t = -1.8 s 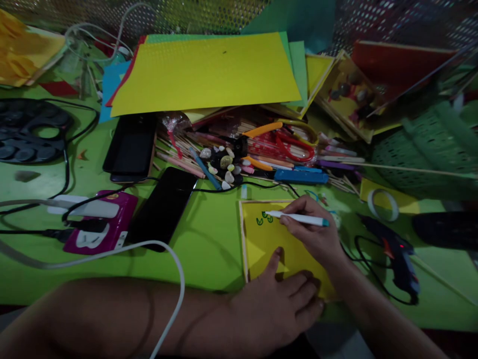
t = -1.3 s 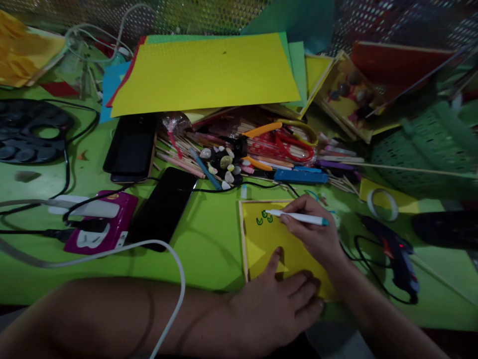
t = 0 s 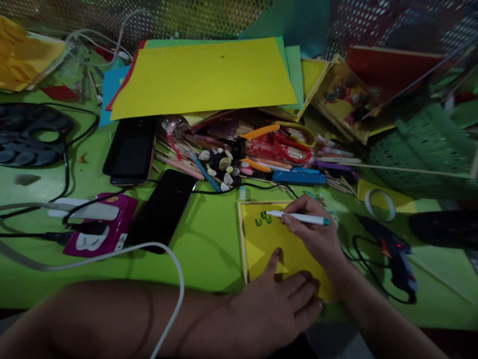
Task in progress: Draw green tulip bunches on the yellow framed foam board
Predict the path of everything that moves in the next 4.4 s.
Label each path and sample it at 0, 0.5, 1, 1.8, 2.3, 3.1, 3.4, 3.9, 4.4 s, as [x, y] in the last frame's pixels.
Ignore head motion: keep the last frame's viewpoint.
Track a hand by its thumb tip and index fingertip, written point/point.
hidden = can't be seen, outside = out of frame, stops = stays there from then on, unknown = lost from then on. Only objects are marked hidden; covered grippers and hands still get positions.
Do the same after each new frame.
white marker with teal end: [298, 217] [297, 218] [297, 217] [298, 218] [296, 218] [295, 218] [294, 218] [298, 221] [294, 226]
right hand: [282, 215]/[287, 216] [281, 215]/[287, 217] [281, 215]/[287, 216] [282, 216]/[288, 216] [280, 216]/[286, 217] [278, 216]/[284, 218] [277, 218]/[284, 219] [282, 218]/[287, 218] [277, 224]/[281, 225]

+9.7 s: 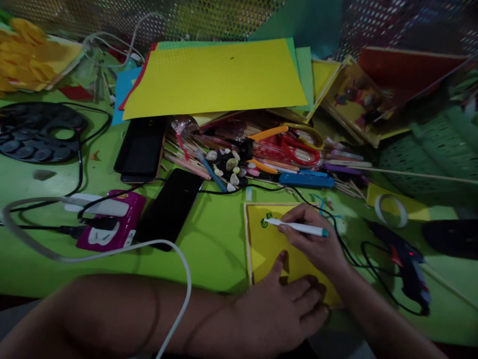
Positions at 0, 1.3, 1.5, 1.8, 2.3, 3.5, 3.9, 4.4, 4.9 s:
white marker with teal end: [297, 226] [319, 216] [314, 222] [312, 225] stops
right hand: [281, 224]/[286, 225] [305, 213]/[303, 206] [295, 220]/[298, 216] [290, 222]/[297, 223] stops

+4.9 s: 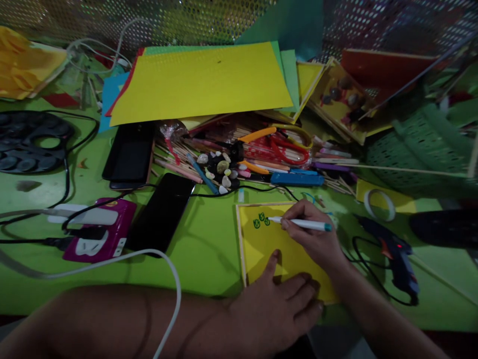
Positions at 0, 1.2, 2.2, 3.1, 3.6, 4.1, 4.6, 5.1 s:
white marker with teal end: [300, 222] [300, 224] [301, 224] [341, 217] [325, 222] [291, 233] [291, 232] [295, 231]
left hand: [307, 319]/[321, 303] [306, 320]/[320, 303] [306, 320]/[321, 303] [304, 323]/[319, 295] [299, 314]/[321, 298] [301, 310]/[321, 300] stops
right hand: [282, 221]/[289, 222] [282, 222]/[288, 224] [281, 222]/[289, 224] [318, 212]/[324, 205] [303, 220]/[305, 212] [274, 231]/[282, 230] [275, 229]/[282, 230] [278, 228]/[286, 228]

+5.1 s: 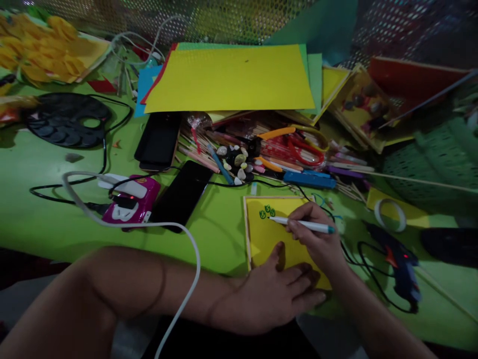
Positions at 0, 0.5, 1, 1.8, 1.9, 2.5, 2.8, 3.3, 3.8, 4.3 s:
white marker with teal end: [302, 224] [307, 223] [307, 223] [305, 220] [312, 221] [327, 218] [340, 209] [340, 214] [364, 216] [362, 219]
left hand: [302, 300]/[323, 293] [299, 299]/[320, 293] [299, 299]/[318, 294] [300, 296]/[318, 292] [300, 298]/[318, 293] [301, 298]/[318, 292] [302, 300]/[318, 290] [303, 303]/[320, 289] [284, 225]/[287, 222] [252, 186]/[256, 186]
right hand: [286, 220]/[294, 222] [292, 219]/[297, 219] [293, 217]/[298, 218] [296, 214]/[298, 217] [297, 214]/[298, 215] [319, 211]/[316, 211] [335, 201]/[333, 202] [336, 207]/[329, 207] [362, 207]/[355, 208] [355, 210]/[347, 211]

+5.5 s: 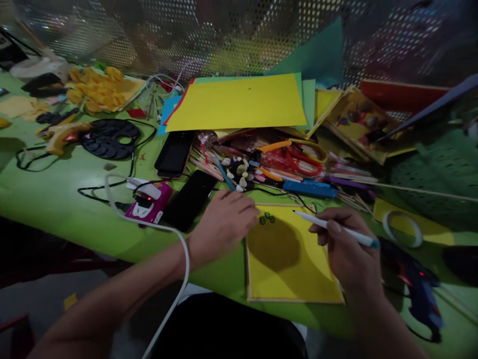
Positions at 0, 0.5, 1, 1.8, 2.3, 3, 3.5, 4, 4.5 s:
white marker with teal end: [336, 228] [296, 229] [297, 230] [295, 231] [296, 232] [303, 237] [302, 231] [301, 232] [294, 232]
left hand: [258, 217]/[257, 215] [279, 307]/[284, 270] [282, 327]/[308, 294] [282, 324]/[307, 294] stops
right hand: [325, 220]/[321, 217] [281, 227]/[286, 226] [280, 226]/[288, 228] [279, 227]/[286, 230] [280, 229]/[288, 231] [286, 232]/[294, 235] [284, 226]/[293, 229] [284, 226]/[293, 229] [278, 227]/[286, 229]

